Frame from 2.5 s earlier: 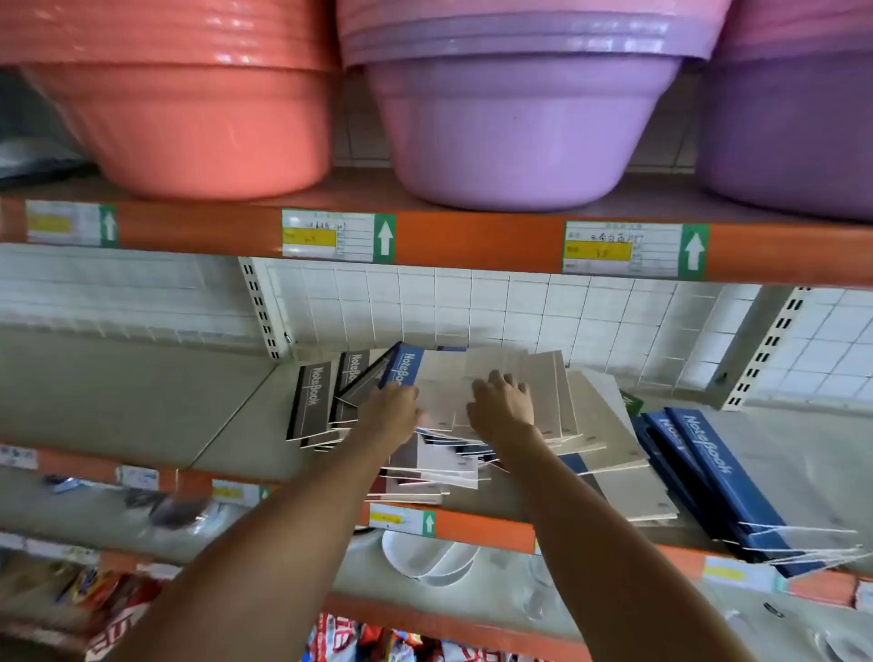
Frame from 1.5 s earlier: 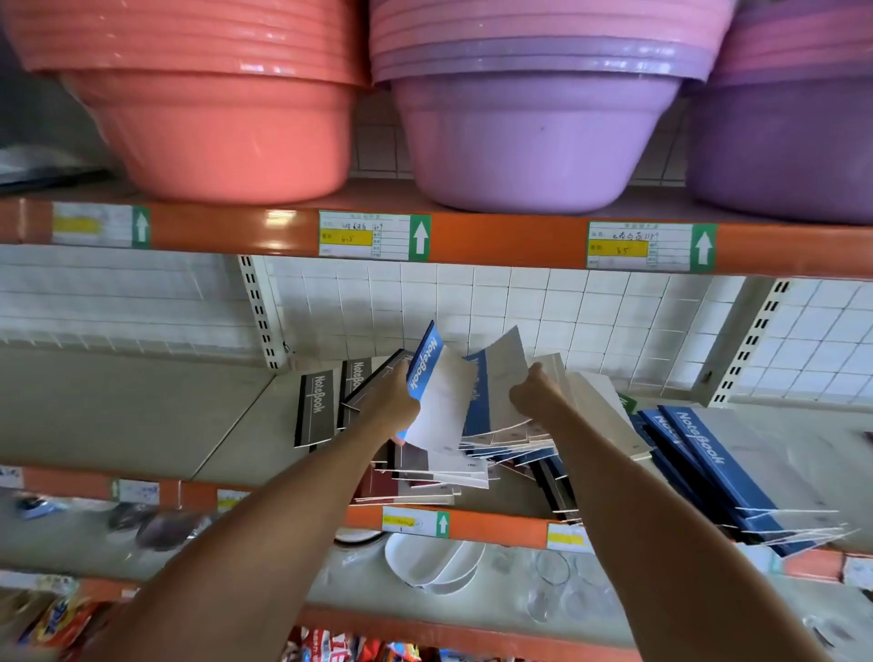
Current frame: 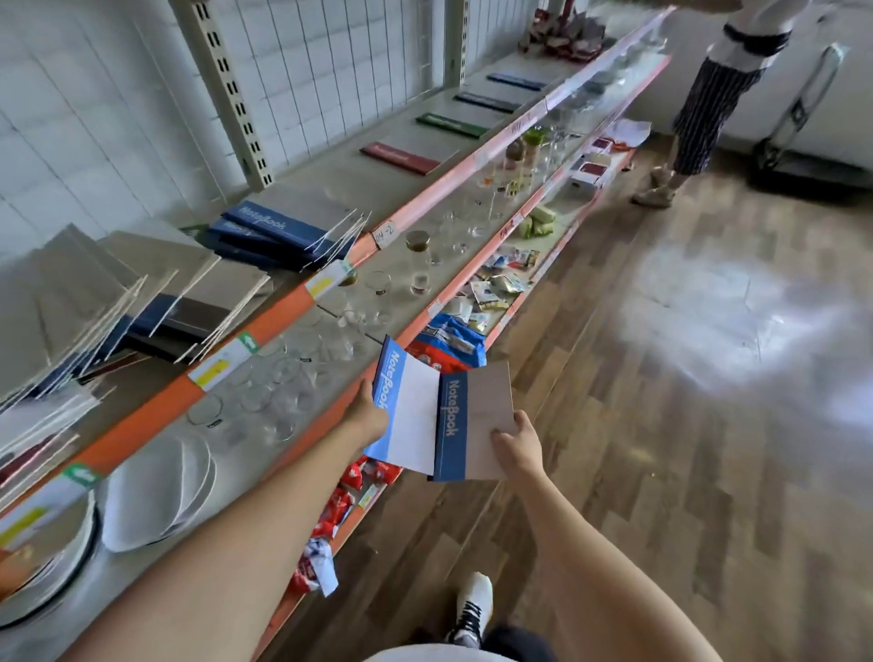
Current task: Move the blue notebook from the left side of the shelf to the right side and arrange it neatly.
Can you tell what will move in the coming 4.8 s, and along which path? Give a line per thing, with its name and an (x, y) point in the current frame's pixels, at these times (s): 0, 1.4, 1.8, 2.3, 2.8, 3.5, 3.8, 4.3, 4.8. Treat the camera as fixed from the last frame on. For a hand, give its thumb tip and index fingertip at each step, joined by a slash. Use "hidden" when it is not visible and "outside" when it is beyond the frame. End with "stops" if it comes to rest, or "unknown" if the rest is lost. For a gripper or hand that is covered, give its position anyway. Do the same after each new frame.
blue and grey notebook: (405, 410) (518, 294) (543, 268) (588, 233) (593, 206) (597, 170) (595, 163) (605, 149) (610, 147)
blue and grey notebook: (473, 423) (567, 304) (587, 279) (632, 242) (635, 208) (632, 167) (626, 160) (619, 146) (615, 140)
left hand: (379, 412)/(377, 386) (503, 286)/(499, 287) (527, 262)/(522, 264) (571, 227)/(566, 228) (579, 203)/(573, 206) (586, 170)/(578, 173) (584, 165)/(573, 169) (595, 157)/(584, 163) (599, 158)/(589, 164)
right hand: (500, 436)/(496, 422) (581, 314)/(586, 309) (600, 290)/(603, 286) (645, 252)/(646, 250) (649, 218)/(648, 211) (646, 172)/(644, 169) (640, 161)/(634, 160) (628, 146)/(623, 144) (622, 138)/(614, 138)

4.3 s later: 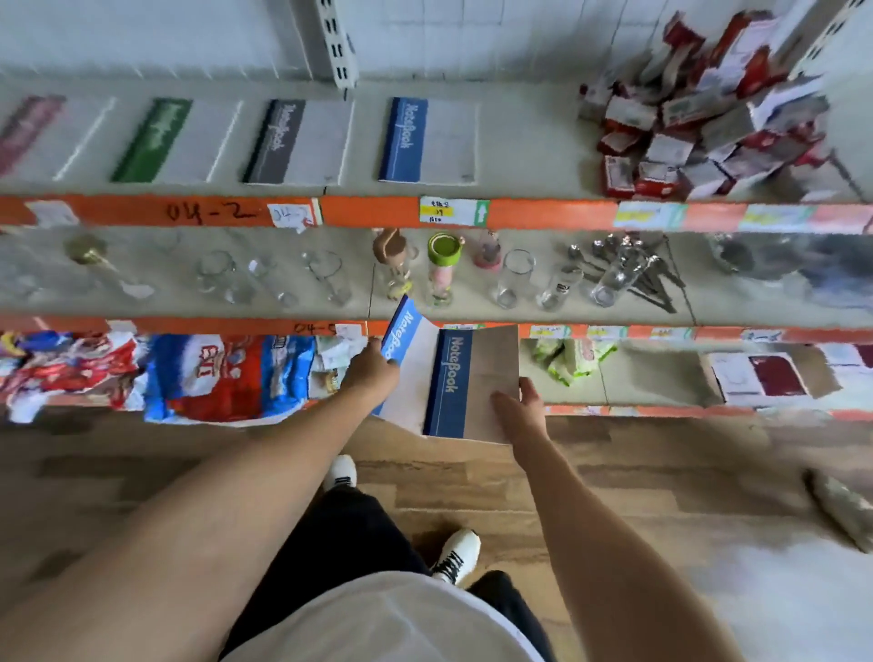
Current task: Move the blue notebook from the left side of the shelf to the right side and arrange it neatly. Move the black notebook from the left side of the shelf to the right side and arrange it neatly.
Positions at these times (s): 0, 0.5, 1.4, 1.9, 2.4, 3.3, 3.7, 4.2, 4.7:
blue and grey notebook: (408, 366) (344, 367) (348, 172) (341, 124) (357, 115) (423, 160) (424, 160) (445, 135) (445, 135)
blue and grey notebook: (472, 384) (409, 368) (441, 161) (445, 116) (427, 142) hidden hidden hidden hidden
left hand: (388, 360)/(382, 351) (314, 369)/(309, 360) (291, 162)/(284, 157) (306, 103)/(298, 96) (332, 91)/(326, 95) (410, 133)/(375, 128) (408, 131)/(379, 134) (282, 129)/(254, 117) (40, 189)/(14, 168)
right hand: (499, 401)/(498, 388) (440, 378)/(436, 365) (478, 189)/(474, 167) (472, 122)/(472, 114) (446, 140)/(460, 142) (475, 129)/(476, 140) (448, 107)/(453, 110) (311, 137)/(326, 115) (85, 200)/(107, 158)

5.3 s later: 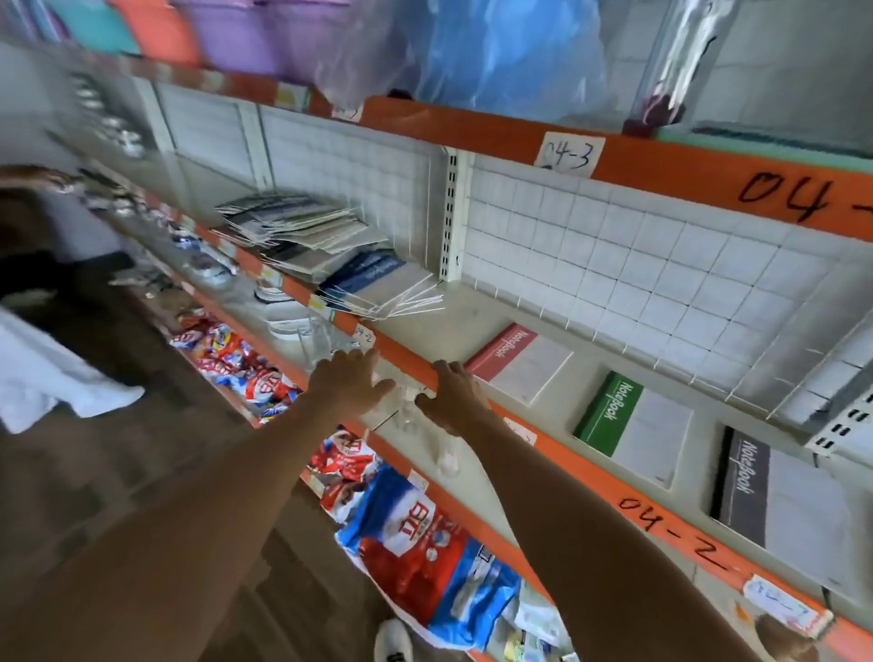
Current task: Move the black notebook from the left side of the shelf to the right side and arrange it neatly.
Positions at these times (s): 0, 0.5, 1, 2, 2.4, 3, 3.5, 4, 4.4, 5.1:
blue and grey notebook: (382, 278) (382, 278) (382, 278) (411, 288) (408, 288) (419, 293) (428, 308) (418, 383) (467, 446) (619, 546)
blue and grey notebook: hidden hidden hidden (383, 291) (378, 291) (387, 277) (414, 294) (435, 343) (465, 388) (575, 451)
left hand: (395, 379)/(378, 350) (346, 293)/(331, 276) (354, 272)/(350, 257) (371, 272)/(372, 263) (380, 279)/(363, 264) (389, 260)/(404, 247) (418, 271)/(434, 263) (430, 317)/(461, 308) (463, 354)/(493, 349) (571, 418)/(598, 406)
right hand: (415, 395)/(434, 365) (375, 311)/(389, 293) (364, 280)/(386, 279) (386, 303)/(418, 304) (392, 307)/(412, 306) (400, 304)/(422, 299) (411, 308)/(436, 313) (402, 392)/(419, 393) (452, 467)/(474, 464) (620, 583)/(641, 577)

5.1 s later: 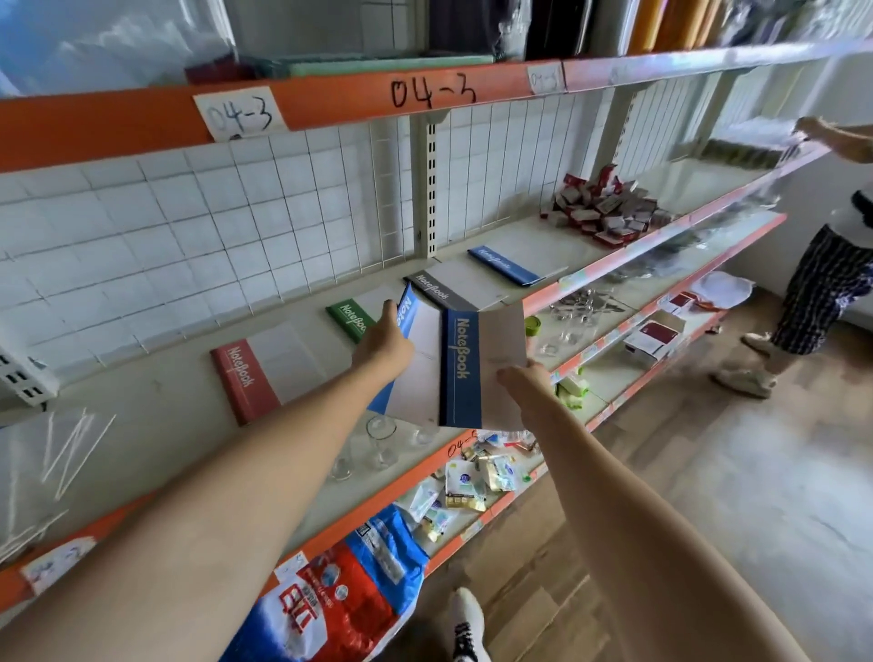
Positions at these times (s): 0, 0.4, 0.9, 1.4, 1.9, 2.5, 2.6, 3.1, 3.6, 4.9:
blue and grey notebook: (483, 367) (514, 311) (532, 269) (522, 248) (518, 262) hidden hidden hidden hidden hidden
blue and grey notebook: (411, 358) (450, 308) (467, 274) (464, 258) (485, 249) (518, 261) stops
left hand: (393, 341)/(392, 318) (435, 290)/(430, 273) (452, 257)/(447, 241) (451, 246)/(441, 234) (468, 236)/(459, 228) (502, 253)/(486, 252) (505, 252)/(485, 254) (499, 254)/(484, 252) (447, 284)/(418, 271) (54, 591)/outside
right hand: (506, 377)/(504, 364) (534, 315)/(529, 307) (549, 271)/(543, 265) (536, 242)/(525, 240) (524, 257)/(529, 245) (540, 246)/(545, 249) (539, 245)/(543, 249) (516, 240)/(509, 232) (466, 280)/(451, 261) (99, 553)/(88, 498)

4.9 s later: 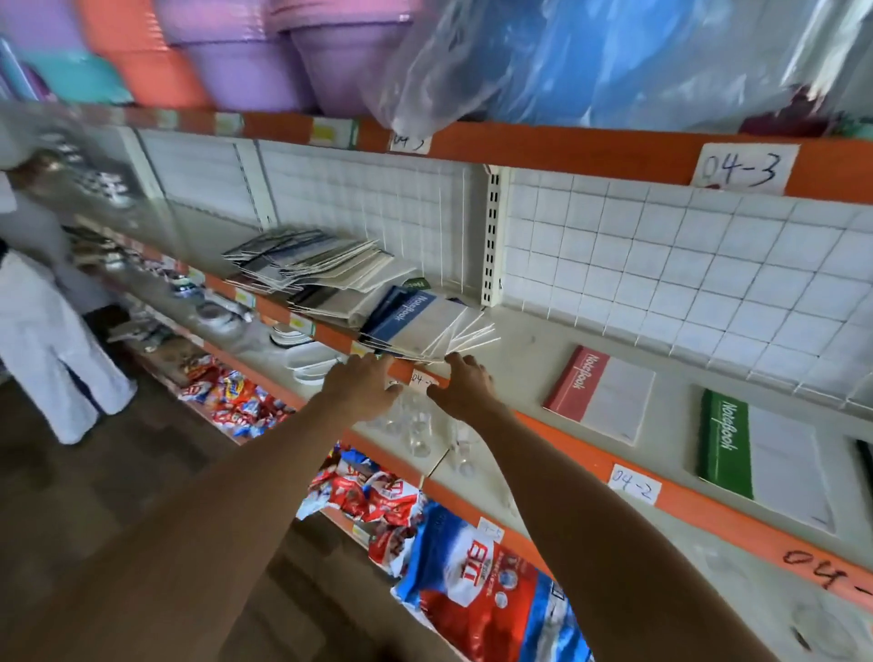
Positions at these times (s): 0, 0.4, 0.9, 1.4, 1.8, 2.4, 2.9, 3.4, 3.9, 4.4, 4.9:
blue and grey notebook: (420, 322) (420, 322) (427, 320) (452, 328) (445, 331) (432, 335) (461, 337) (560, 408) (675, 491) outside outside
black and grey notebook: hidden hidden hidden (408, 322) (395, 322) (392, 304) (420, 300) (508, 350) (608, 418) (804, 465) outside
left hand: (402, 384)/(388, 363) (379, 328)/(374, 307) (387, 311)/(387, 296) (408, 317)/(406, 290) (390, 322)/(386, 286) (376, 292)/(399, 271) (402, 290)/(411, 274) (483, 339)/(490, 323) (595, 402)/(594, 384) (771, 435)/(782, 421) outside/(870, 437)
right hand: (425, 388)/(446, 361) (405, 331)/(428, 320) (423, 327)/(456, 326) (455, 336)/(490, 331) (443, 347)/(476, 337) (427, 345)/(457, 344) (461, 351)/(482, 340) (565, 432)/(589, 423) (697, 534)/(716, 522) outside outside

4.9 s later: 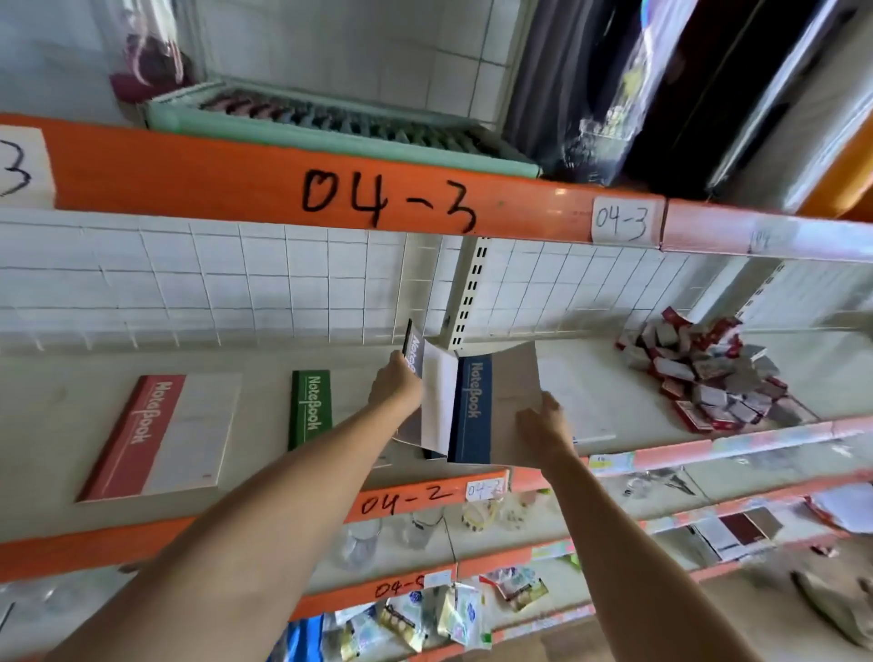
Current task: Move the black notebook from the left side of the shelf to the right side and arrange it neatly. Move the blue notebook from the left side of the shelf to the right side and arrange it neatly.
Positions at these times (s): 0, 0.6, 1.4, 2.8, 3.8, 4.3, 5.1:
blue and grey notebook: (496, 407) (500, 382) (536, 379) (544, 392) (544, 392) hidden hidden
black and grey notebook: (428, 390) (443, 409) (448, 409) (459, 409) (459, 409) hidden hidden
left hand: (406, 376)/(403, 367) (431, 392)/(405, 389) (498, 378)/(483, 353) (464, 403)/(449, 380) outside outside outside
right hand: (520, 416)/(517, 401) (540, 384)/(524, 377) (577, 379)/(576, 370) (491, 412)/(496, 386) outside/(10, 529) outside outside

